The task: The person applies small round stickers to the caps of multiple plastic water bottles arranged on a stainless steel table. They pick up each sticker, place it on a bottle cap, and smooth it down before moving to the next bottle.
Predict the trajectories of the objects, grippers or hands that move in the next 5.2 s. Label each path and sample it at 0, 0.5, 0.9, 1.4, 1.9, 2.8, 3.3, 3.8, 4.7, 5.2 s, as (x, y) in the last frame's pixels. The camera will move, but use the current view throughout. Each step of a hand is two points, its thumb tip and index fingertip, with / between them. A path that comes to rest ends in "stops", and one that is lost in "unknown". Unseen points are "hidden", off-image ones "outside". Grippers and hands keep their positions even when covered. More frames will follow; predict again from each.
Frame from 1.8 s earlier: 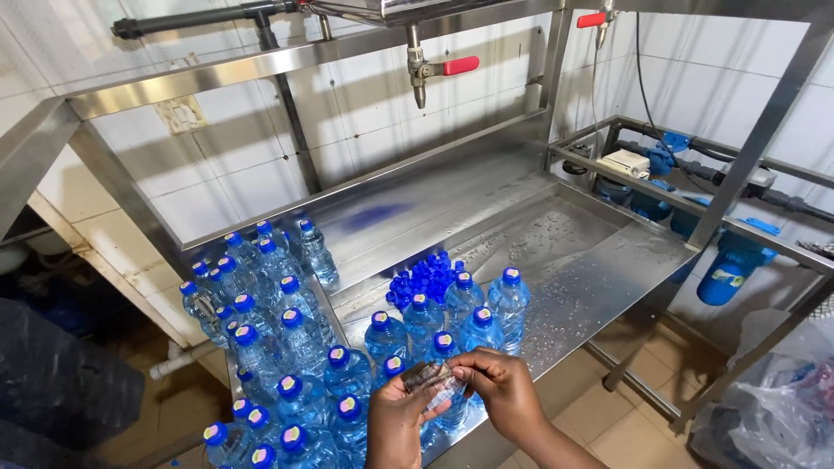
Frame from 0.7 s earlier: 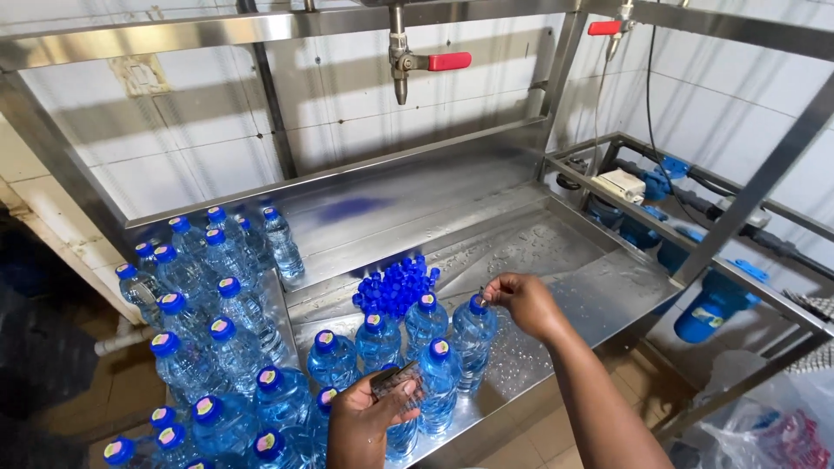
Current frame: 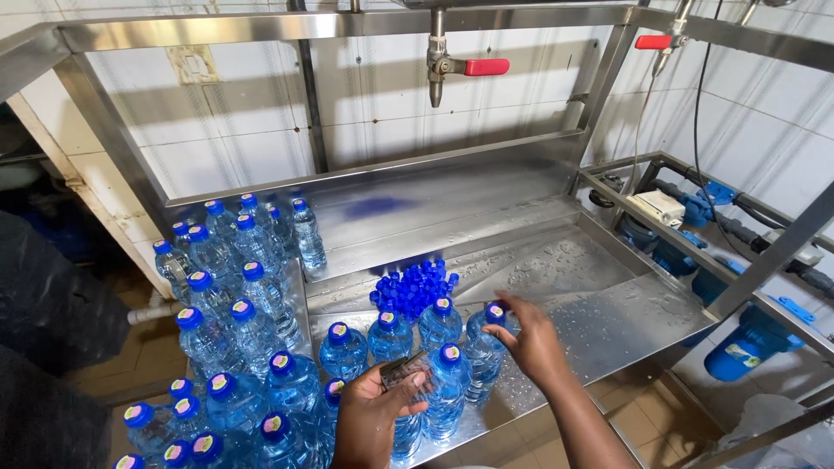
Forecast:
stack of clear plastic seals: (407, 373) (410, 376) (396, 382) (380, 382) (367, 388) (397, 392) (399, 400) (381, 388) (383, 392) (342, 380)
left hand: (419, 372)/(420, 365) (425, 377)/(424, 366) (404, 381)/(407, 363) (396, 379)/(398, 371) (386, 385)/(387, 376) (413, 389)/(413, 378) (416, 395)/(418, 388) (390, 381)/(393, 371) (386, 391)/(393, 379) (348, 381)/(353, 369)
right hand: (484, 334)/(496, 293) (433, 369)/(434, 369) (431, 392)/(428, 389) (447, 300)/(442, 298) (439, 326)/(428, 301) (423, 383)/(419, 387) (437, 412)/(416, 399) (445, 347)/(444, 337) (409, 380)/(407, 377) (408, 378)/(396, 371)

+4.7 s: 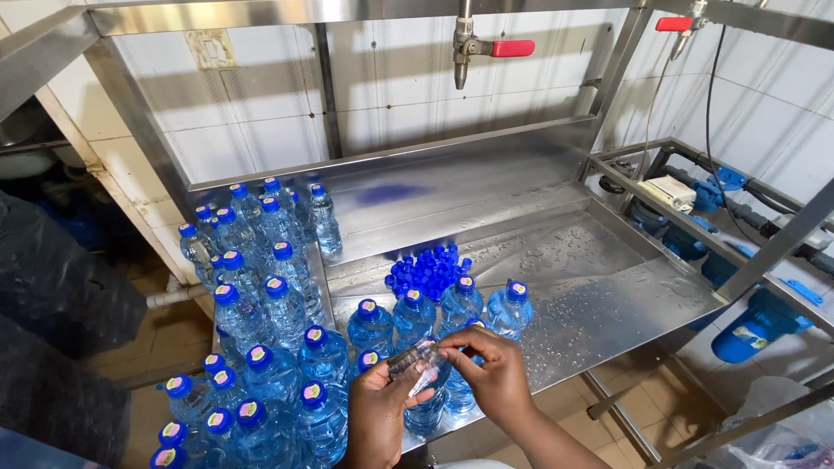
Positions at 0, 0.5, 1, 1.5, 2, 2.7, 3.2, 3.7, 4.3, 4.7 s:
stack of clear plastic seals: (416, 362) (376, 351) (374, 355) (390, 361) (381, 360) (368, 363) (367, 358) (361, 357) (292, 368) (274, 379)
left hand: (420, 360)/(423, 351) (383, 351)/(385, 341) (381, 353)/(384, 345) (402, 359)/(404, 350) (394, 355)/(398, 347) (366, 356)/(382, 345) (365, 352)/(378, 340) (367, 359)/(369, 347) (289, 362)/(298, 347) (266, 379)/(284, 360)
right hand: (441, 350)/(439, 348) (438, 350)/(426, 343) (456, 372)/(415, 337) (414, 347)/(411, 348) (420, 356)/(399, 352) (410, 297)/(404, 274) (405, 330)/(403, 272) (380, 341)/(376, 331) (384, 300)/(368, 295) (354, 330)/(354, 290)

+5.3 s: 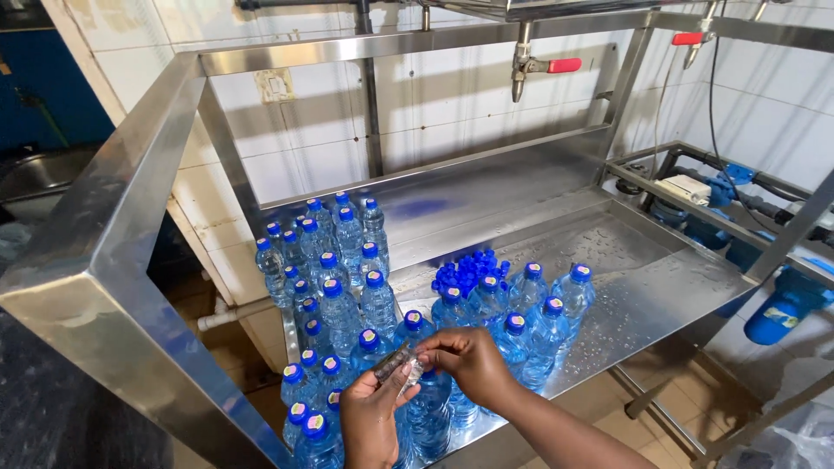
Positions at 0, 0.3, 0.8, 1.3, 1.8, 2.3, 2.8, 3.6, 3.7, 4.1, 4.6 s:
stack of clear plastic seals: (397, 366) (392, 366) (359, 367) (381, 369) (436, 364) (409, 373) (400, 385) (417, 401) (400, 403) (375, 418) (362, 439)
left hand: (405, 364)/(406, 358) (400, 361)/(402, 356) (364, 361)/(364, 358) (388, 365)/(389, 361) (443, 362)/(441, 354) (421, 370)/(416, 368) (409, 379)/(404, 384) (425, 395)/(419, 395) (409, 397)/(403, 400) (387, 410)/(381, 408) (373, 437)/(376, 430)
right hand: (418, 355)/(413, 355) (425, 373)/(415, 370) (409, 318)/(410, 304) (414, 357)/(404, 330) (459, 348)/(458, 350) (481, 350)/(473, 335) (480, 365)/(453, 327) (459, 378)/(453, 374) (458, 362)/(454, 356) (433, 348)/(432, 360) (424, 366)/(427, 363)

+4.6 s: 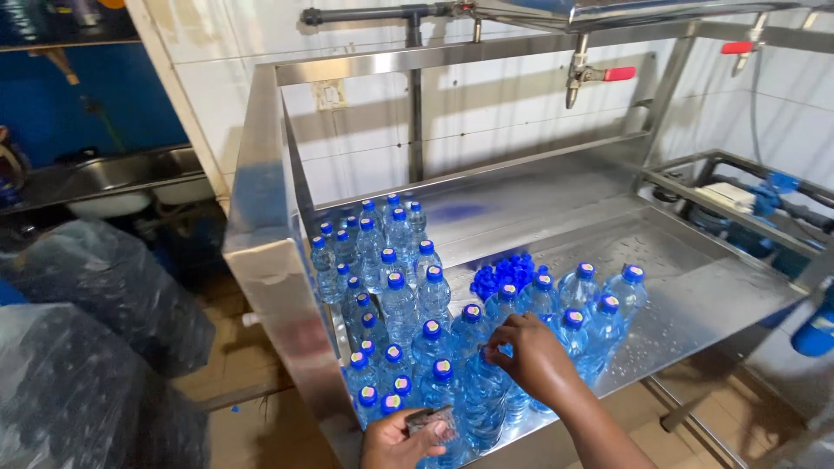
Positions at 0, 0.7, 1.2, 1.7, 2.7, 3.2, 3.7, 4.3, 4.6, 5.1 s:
stack of clear plastic seals: (431, 422) (463, 451) (466, 429) (462, 426) (445, 405) (432, 405) (444, 432) (436, 426) (432, 417) (426, 410)
left hand: (443, 420)/(442, 415) (472, 449)/(477, 452) (478, 431)/(479, 428) (473, 424)/(474, 423) (456, 399)/(461, 399) (445, 399)/(446, 393) (456, 429)/(457, 425) (448, 420)/(446, 414) (439, 411)/(440, 406) (440, 405)/(438, 402)
right hand: (486, 357)/(489, 354) (499, 373)/(484, 347) (476, 381)/(487, 331) (472, 368)/(491, 345) (461, 402)/(466, 402) (460, 415)/(463, 421) (443, 364)/(441, 365) (459, 394)/(427, 366) (457, 386)/(437, 352) (446, 403)/(448, 399)

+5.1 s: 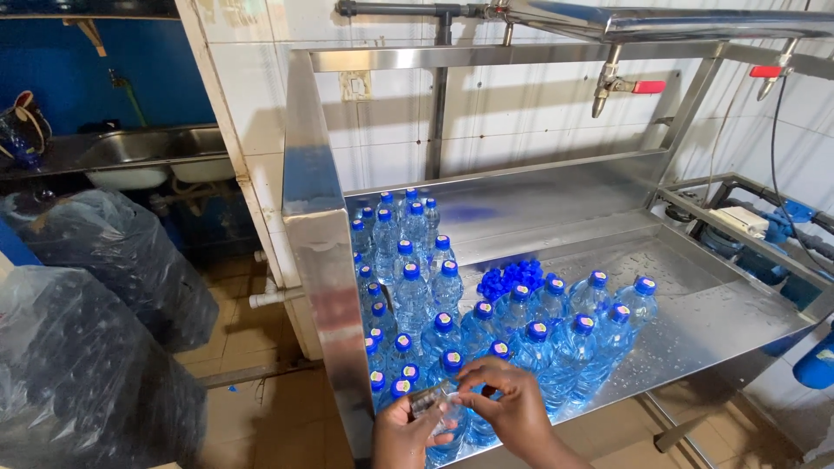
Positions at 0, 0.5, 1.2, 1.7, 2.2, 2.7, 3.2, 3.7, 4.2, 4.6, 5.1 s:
stack of clear plastic seals: (433, 400) (435, 416) (425, 425) (412, 425) (365, 450) (245, 467) (228, 405) (284, 326) (310, 314) (345, 310) (362, 309)
water bottle with blue cap: (446, 377) (446, 377) (446, 377) (446, 377) (440, 414) (386, 443) (394, 459) (419, 429) (400, 414) stops
left hand: (445, 396)/(442, 395) (450, 414)/(448, 412) (436, 418)/(438, 415) (422, 421)/(422, 414) (383, 431)/(391, 440) (271, 451)/(267, 465) (240, 405)/(251, 406) (287, 320)/(301, 330) (314, 310)/(323, 322) (343, 312)/(352, 322) (354, 319)/(363, 326)
right hand: (454, 394)/(456, 390) (454, 320)/(447, 311) (450, 357)/(436, 333) (443, 408)/(440, 406) (420, 401)/(412, 392) (424, 397)/(408, 393) (442, 429)/(444, 435) (462, 432)/(476, 416) (347, 457)/(342, 447) outside (356, 319)/(367, 323)

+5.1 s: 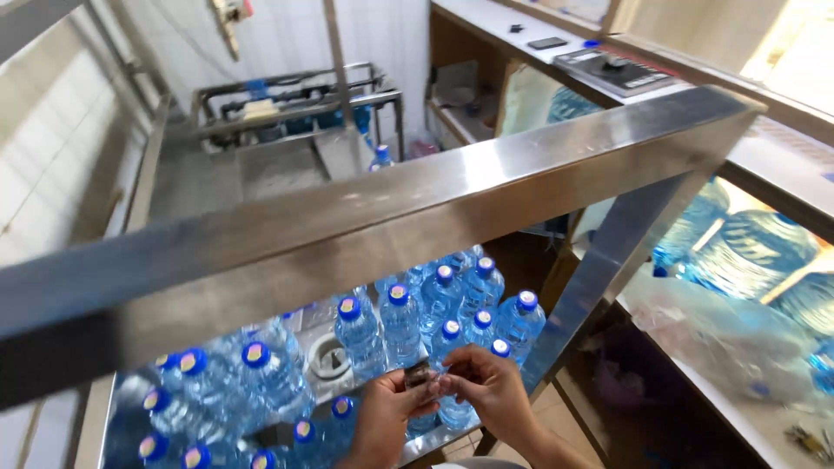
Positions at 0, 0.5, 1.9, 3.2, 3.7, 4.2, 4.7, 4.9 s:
stack of clear plastic seals: (420, 379) (413, 379) (422, 357) (404, 359) (417, 364) (445, 370) (441, 366) (435, 362)
left hand: (441, 382)/(441, 375) (428, 386)/(431, 377) (432, 364)/(434, 357) (416, 363)/(419, 356) (429, 366)/(431, 358) (462, 378)/(460, 373) (457, 372)/(456, 362) (450, 367)/(450, 363)
right hand: (441, 379)/(443, 365) (451, 388)/(434, 384) (446, 359)/(446, 353) (456, 337)/(470, 304) (457, 342)/(479, 299) (463, 376)/(475, 373) (512, 373)/(510, 352) (508, 356)/(506, 340)

